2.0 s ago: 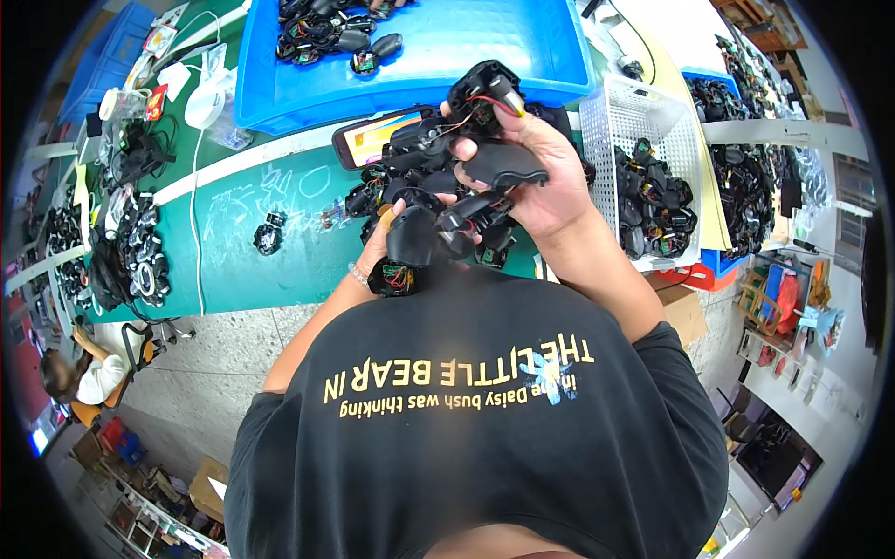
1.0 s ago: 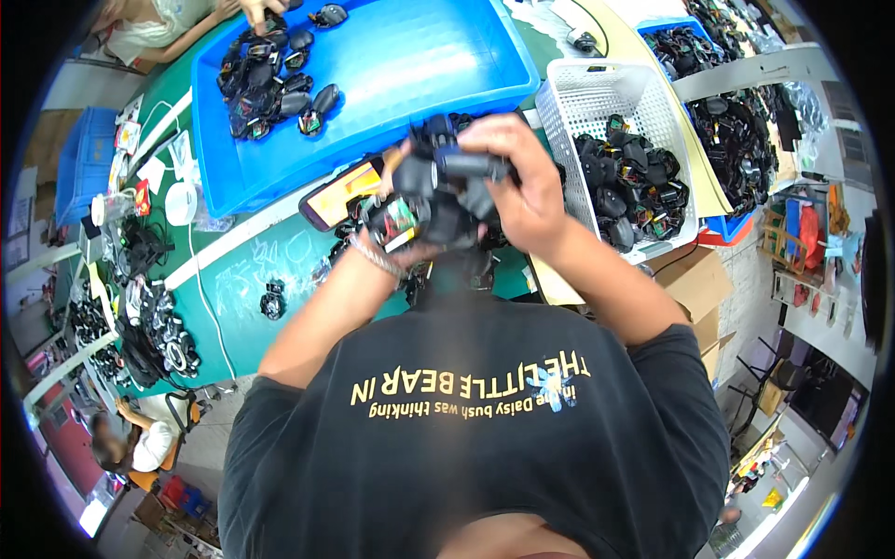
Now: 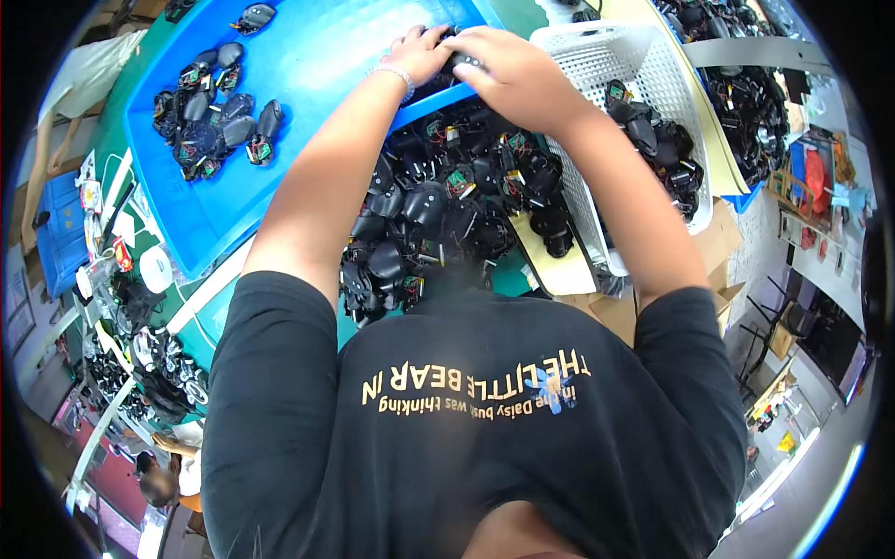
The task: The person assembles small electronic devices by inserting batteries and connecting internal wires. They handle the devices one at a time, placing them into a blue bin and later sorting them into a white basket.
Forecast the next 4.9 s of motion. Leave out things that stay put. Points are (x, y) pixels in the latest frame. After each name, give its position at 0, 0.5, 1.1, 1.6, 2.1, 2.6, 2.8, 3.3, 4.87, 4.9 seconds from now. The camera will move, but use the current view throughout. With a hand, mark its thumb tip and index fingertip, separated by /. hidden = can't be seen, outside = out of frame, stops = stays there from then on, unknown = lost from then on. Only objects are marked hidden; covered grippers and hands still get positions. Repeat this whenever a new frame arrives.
bunch of black wired devices: (442, 70) (412, 77) stops
bunch of black wired devices: hidden hidden (406, 303) (402, 322) (427, 306) (419, 322) (413, 317) (418, 302) (400, 355) (398, 357)
black wired device: hidden (517, 186) (418, 286) hidden hidden hidden hidden hidden hidden hidden
black wired device: hidden hidden hidden (521, 146) (447, 311) (421, 339) hidden hidden hidden hidden
black wired device: hidden hidden hidden hidden hidden (504, 175) (510, 153) (428, 260) hidden hidden
left hand: (449, 45)/(443, 25) (399, 20)/(398, 5) (366, 267)/(410, 244) (363, 291)/(410, 263) (381, 271)/(427, 248) (364, 294)/(431, 256) (358, 284)/(420, 254) (371, 267)/(425, 251) (373, 291)/(420, 272) (373, 293)/(422, 274)
right hand: (461, 66)/(457, 44) (513, 201)/(517, 172) (458, 307)/(442, 282) (540, 158)/(536, 150) (452, 311)/(430, 293) (505, 183)/(524, 146) (518, 170)/(531, 139) (439, 286)/(427, 253) (415, 399)/(394, 376) (416, 397)/(394, 374)

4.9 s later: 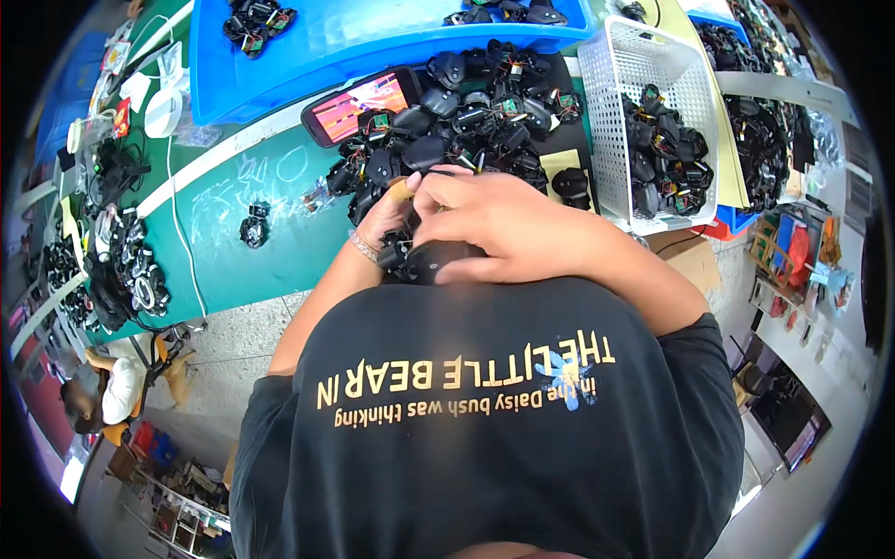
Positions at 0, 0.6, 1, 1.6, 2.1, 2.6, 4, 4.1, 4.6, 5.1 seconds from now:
bunch of black wired devices: (413, 252) (426, 219) (436, 215) (438, 216) (462, 214) (459, 214) (455, 224) (457, 226) (449, 212) (452, 212)
black wired device: hidden hidden (486, 66) (491, 76) (532, 96) (572, 145) (568, 148) (567, 156) hidden hidden
black wired device: hidden hidden hidden hidden hidden hidden (541, 121) (541, 121) (539, 116) (611, 132)
left hand: (416, 164)/(465, 169) (395, 159)/(462, 164) (408, 165)/(473, 179) (421, 162)/(482, 183) (433, 149)/(483, 170) (429, 155)/(488, 173) (418, 165)/(480, 188) (418, 165)/(482, 190) (411, 152)/(475, 177) (412, 148)/(475, 173)
right hand: (446, 275)/(429, 238) (461, 90)/(429, 67) (493, 80)/(478, 62) (475, 90)/(486, 48) (605, 104)/(535, 82) (606, 165)/(580, 146) (589, 154)/(578, 117) (590, 168)/(575, 134) (536, 129)/(545, 111) (592, 140)/(605, 132)

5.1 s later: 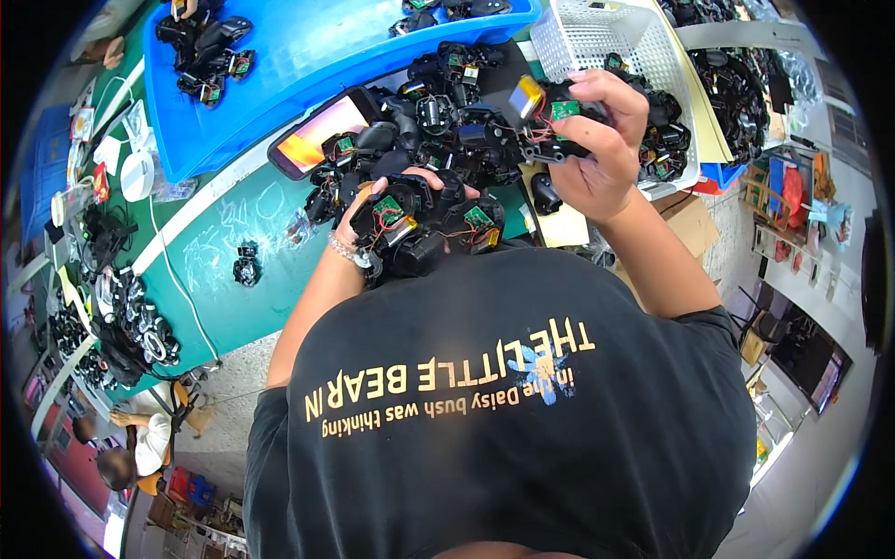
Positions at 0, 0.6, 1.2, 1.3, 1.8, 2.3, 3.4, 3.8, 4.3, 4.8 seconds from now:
bunch of black wired devices: (424, 226) (417, 235) (410, 233) (411, 233) (420, 234) (413, 231) (413, 225) (403, 236) (395, 241) (389, 244)
black wired device: (478, 60) (478, 60) (480, 64) (486, 68) (538, 122) hidden hidden hidden hidden hidden
black wired device: hidden hidden hidden hidden (450, 59) (450, 63) (473, 69) (497, 211) (460, 273) (465, 278)
right hand: (548, 129)/(556, 121) (572, 151)/(575, 135) (491, 70)/(490, 49) (495, 75)/(496, 56) (559, 136)/(542, 109) (453, 67)/(466, 62) (528, 42)/(466, 44) (562, 129)/(464, 161) (506, 248)/(446, 186) (528, 180)/(425, 142)

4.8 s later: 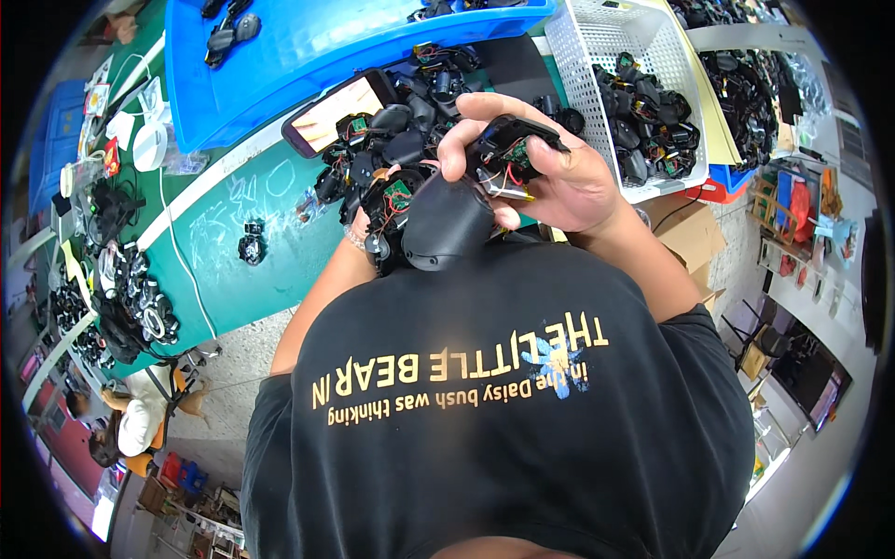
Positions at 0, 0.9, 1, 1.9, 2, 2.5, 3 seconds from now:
bunch of black wired devices: (399, 217) (435, 213) (432, 211) (426, 210) (422, 220) (422, 218) (418, 127)
black wired device: (446, 59) (446, 59) (453, 53) (448, 42) (441, 131) (444, 229) (490, 77)
left hand: (472, 212)/(481, 145) (397, 169)/(448, 164) (389, 164)/(443, 164) (390, 147)/(441, 152) (393, 152)/(440, 156) (403, 178)/(432, 175) (362, 80)/(428, 75)
right hand: (542, 135)/(443, 103) (501, 71)/(504, 44) (473, 62)/(478, 43) (518, 106)/(503, 82) (515, 156)/(498, 136) (471, 226)/(458, 218) (487, 98)/(468, 91)

